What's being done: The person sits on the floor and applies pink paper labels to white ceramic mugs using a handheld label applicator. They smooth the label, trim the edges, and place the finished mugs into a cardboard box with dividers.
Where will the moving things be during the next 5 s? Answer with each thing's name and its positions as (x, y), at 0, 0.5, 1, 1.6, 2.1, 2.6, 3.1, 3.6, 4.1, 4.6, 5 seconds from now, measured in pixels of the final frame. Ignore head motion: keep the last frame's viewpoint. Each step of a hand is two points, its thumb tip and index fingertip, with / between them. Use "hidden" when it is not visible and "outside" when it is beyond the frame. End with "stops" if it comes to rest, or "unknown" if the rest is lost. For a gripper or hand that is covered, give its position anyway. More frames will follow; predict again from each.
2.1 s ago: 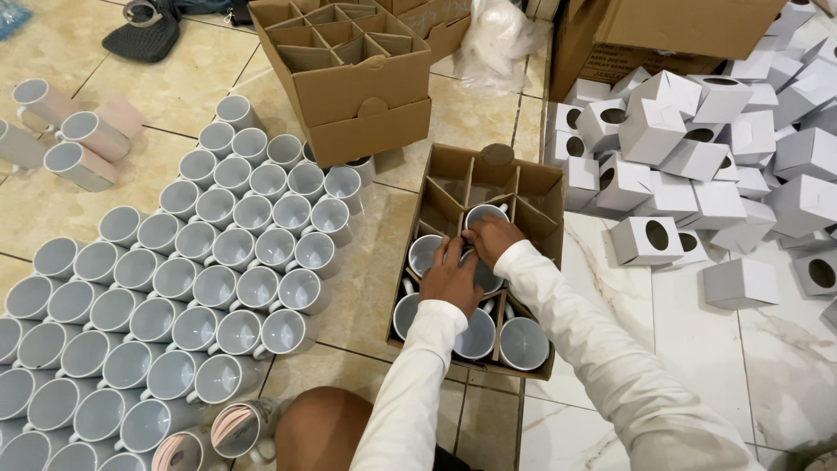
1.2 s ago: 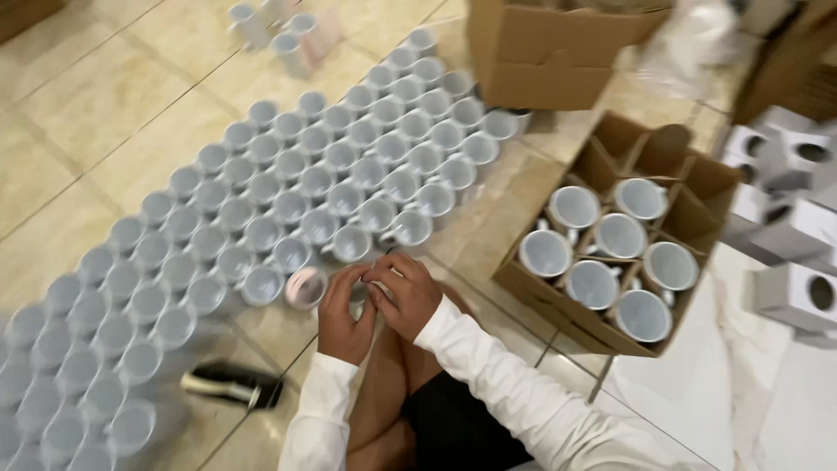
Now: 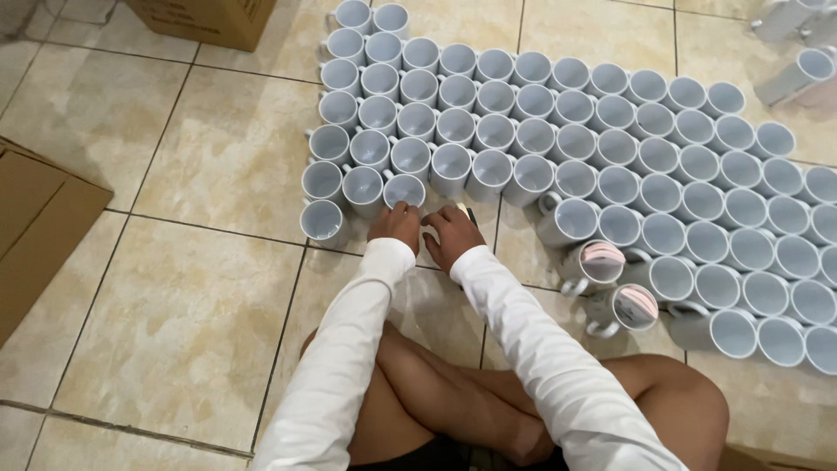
white ceramic mug: (404, 196) (412, 215) (524, 296) (541, 290) (547, 283) (544, 278) (537, 266) (553, 278) (555, 284) (561, 291) (560, 291)
pink paper label: hidden hidden hidden hidden (597, 257) (610, 257) (548, 256) (558, 279) (560, 286) (566, 293) (564, 294)
left hand: (409, 236)/(409, 219) (413, 229)/(413, 227) (522, 319)/(524, 284) (551, 303)/(548, 292) (554, 293)/(548, 286) (548, 282)/(545, 283) (528, 267)/(536, 273) (551, 294)/(548, 290) (553, 306)/(553, 287) (559, 320)/(553, 258) (552, 321)/(550, 271)
right hand: (427, 235)/(425, 224) (415, 249)/(419, 220) (569, 275)/(519, 292) (580, 286)/(559, 280) (601, 266)/(610, 253) (628, 251)/(631, 249) (546, 292)/(554, 277) (555, 297)/(572, 272) (557, 315)/(572, 280) (567, 322)/(582, 287) (567, 325)/(581, 288)

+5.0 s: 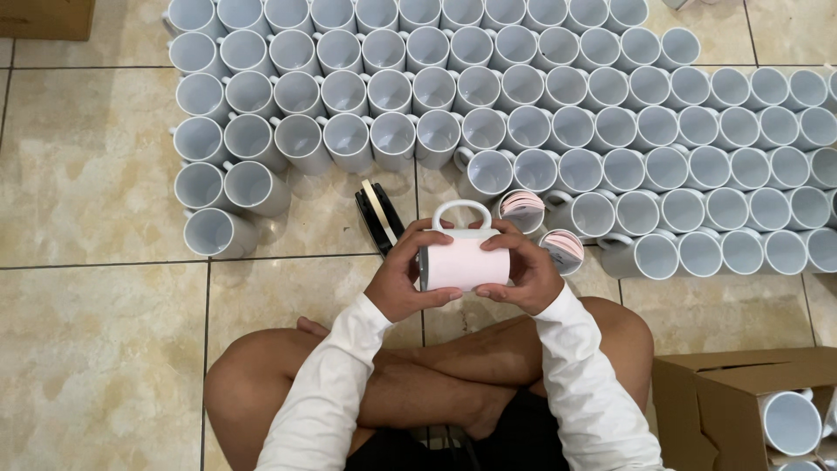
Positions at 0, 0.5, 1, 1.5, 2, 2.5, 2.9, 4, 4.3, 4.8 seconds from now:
white ceramic mug: (464, 259) (463, 263) (447, 267) (276, 259) (260, 250) (268, 255) (281, 259) (328, 273) (324, 272) (310, 265)
pink paper label: (467, 263) (465, 267) (450, 272) (277, 260) (262, 251) (270, 256) (283, 260) (332, 281) (325, 285) (316, 269)
left hand: (457, 296)/(446, 242) (458, 302)/(446, 241) (441, 306)/(427, 249) (291, 294)/(242, 249) (277, 283)/(226, 243) (281, 287)/(234, 246) (291, 292)/(247, 246) (335, 308)/(313, 271) (330, 307)/(304, 268) (325, 299)/(291, 255)
right hand: (477, 294)/(485, 251) (475, 298)/(483, 254) (460, 301)/(466, 255) (395, 236)/(400, 220) (397, 249)/(403, 244) (403, 254)/(407, 253) (411, 269)/(425, 259) (330, 246)/(340, 226) (317, 251)/(329, 223) (380, 267)/(407, 232)

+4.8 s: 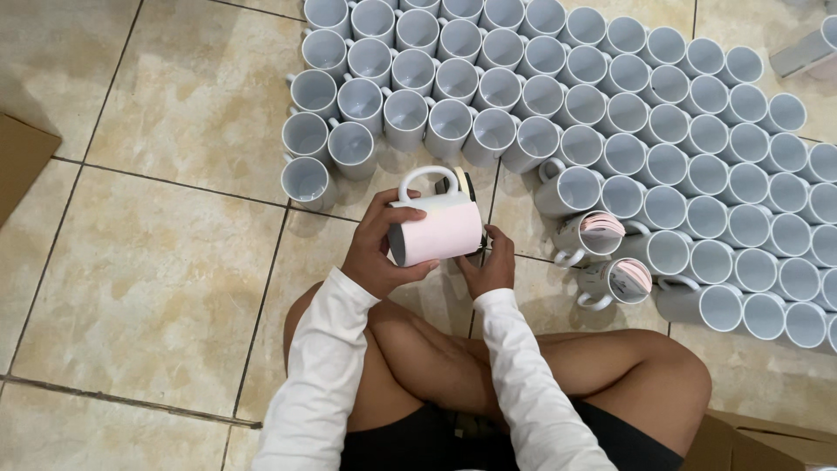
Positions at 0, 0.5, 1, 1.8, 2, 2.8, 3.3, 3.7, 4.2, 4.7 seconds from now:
white ceramic mug: (435, 230) (444, 232) (503, 220) (509, 219) (511, 218) (517, 222) (519, 223) (520, 224) (511, 230) (522, 231)
pink paper label: (441, 235) (451, 235) (508, 222) (509, 221) (511, 221) (520, 226) (520, 226) (522, 227) (512, 233) (523, 233)
black tape dispenser: (466, 207) (494, 210) (515, 195) stops
left hand: (440, 266)/(422, 216) (447, 262)/(433, 217) (503, 254)/(493, 203) (507, 251)/(483, 204) (510, 251)/(485, 202) (518, 256)/(495, 207) (518, 257)/(498, 207) (519, 258)/(499, 208) (511, 263)/(490, 213) (525, 265)/(491, 194)
right hand: (455, 254)/(489, 226) (484, 247)/(510, 231) (518, 236)/(525, 231) (528, 255)/(552, 253) (530, 262)/(546, 255) (520, 252)/(560, 260) (518, 251)/(561, 257) (518, 250)/(560, 257) (516, 258)/(522, 242) (528, 256)/(530, 247)

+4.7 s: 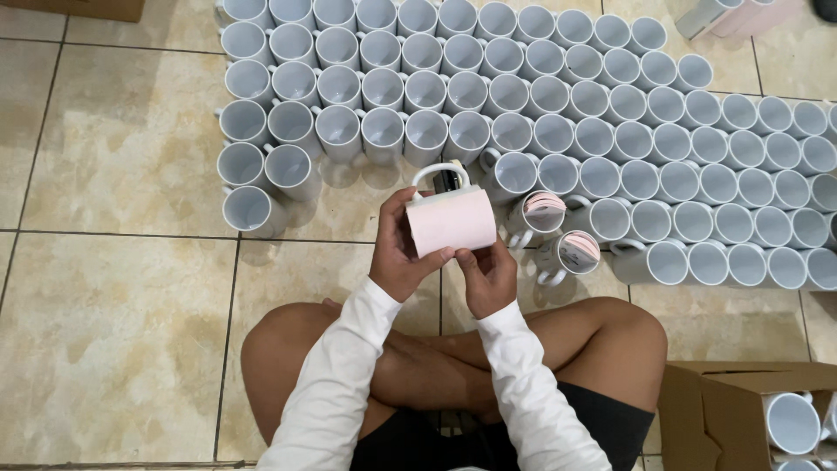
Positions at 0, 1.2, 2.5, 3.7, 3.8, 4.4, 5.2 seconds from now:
white ceramic mug: (450, 222) (468, 253) (477, 249) (461, 250) stops
pink paper label: hidden (582, 248) (482, 241) (462, 250) stops
left hand: (454, 255)/(411, 192) (467, 259)/(460, 245) (455, 246)/(463, 239) (450, 246)/(453, 233) (445, 244)/(444, 240) (458, 283)/(435, 206) (450, 284)/(440, 226)
right hand: (461, 245)/(464, 237) (586, 262)/(593, 251) (456, 267)/(464, 252) (465, 277)/(481, 242) (467, 277)/(485, 240) (473, 275)/(491, 233) (475, 277)/(490, 233)

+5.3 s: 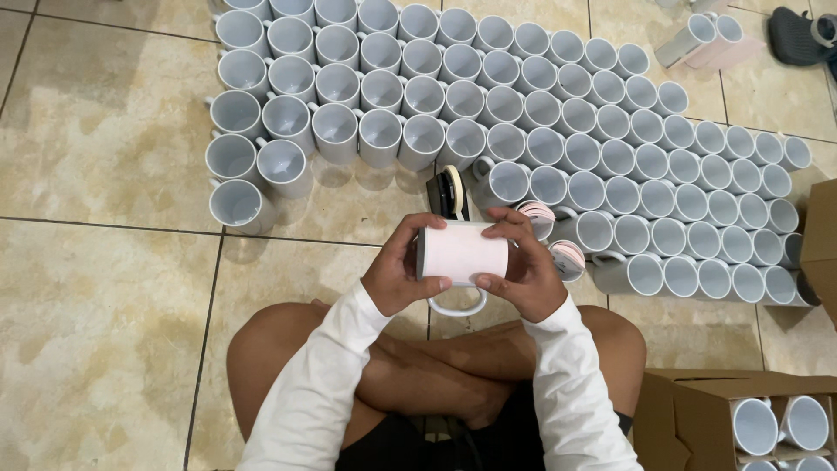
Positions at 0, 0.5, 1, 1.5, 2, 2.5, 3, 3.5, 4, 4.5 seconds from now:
white ceramic mug: (463, 253) (462, 253) (461, 254) (464, 254) (462, 255) (446, 245) (424, 232) (415, 221) (421, 228) (442, 244)
pink paper label: (466, 253) (464, 255) (464, 255) (466, 256) (464, 256) (448, 247) (425, 235) (416, 221) (424, 228) (446, 250)
left hand: (447, 287)/(438, 228) (451, 293)/(440, 222) (451, 291)/(439, 235) (449, 291)/(439, 234) (450, 294)/(441, 230) (437, 281)/(422, 224) (417, 265)/(399, 213) (410, 250)/(389, 203) (419, 259)/(399, 211) (443, 281)/(433, 232)
right hand: (473, 281)/(487, 238) (473, 283)/(487, 239) (470, 286)/(484, 239) (471, 288)/(485, 240) (475, 286)/(490, 240) (476, 279)/(483, 221) (467, 239)/(470, 232) (468, 240)/(468, 238) (471, 265)/(483, 254) (492, 227)/(493, 222)

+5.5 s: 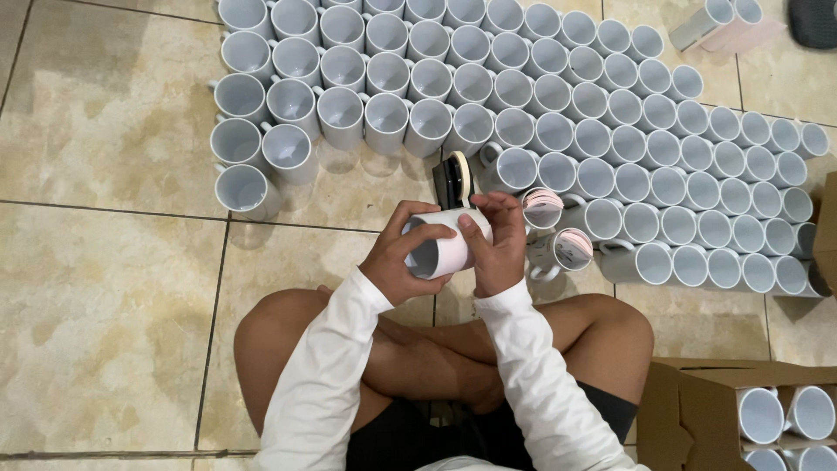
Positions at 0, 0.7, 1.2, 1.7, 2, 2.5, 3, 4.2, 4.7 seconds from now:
white ceramic mug: (446, 243) (424, 212) (419, 205) (404, 196) (415, 194) (428, 204) (434, 210) (457, 261) (633, 323)
pink paper label: (451, 253) (433, 216) (428, 207) (407, 196) (417, 195) (434, 209) (436, 214) hidden hidden
left hand: (448, 276)/(452, 235) (430, 245)/(415, 200) (430, 242)/(405, 194) (410, 231)/(374, 186) (419, 230)/(385, 187) (438, 244)/(408, 200) (436, 247)/(407, 200) (462, 292)/(462, 231) (643, 361)/(630, 294)
right hand: (461, 217)/(490, 195) (471, 220)/(477, 218) (476, 235)/(490, 221) (482, 243)/(495, 236) (470, 233)/(504, 230) (442, 233)/(486, 221) (447, 226)/(460, 194) (460, 246)/(457, 231) (656, 320)/(644, 288)

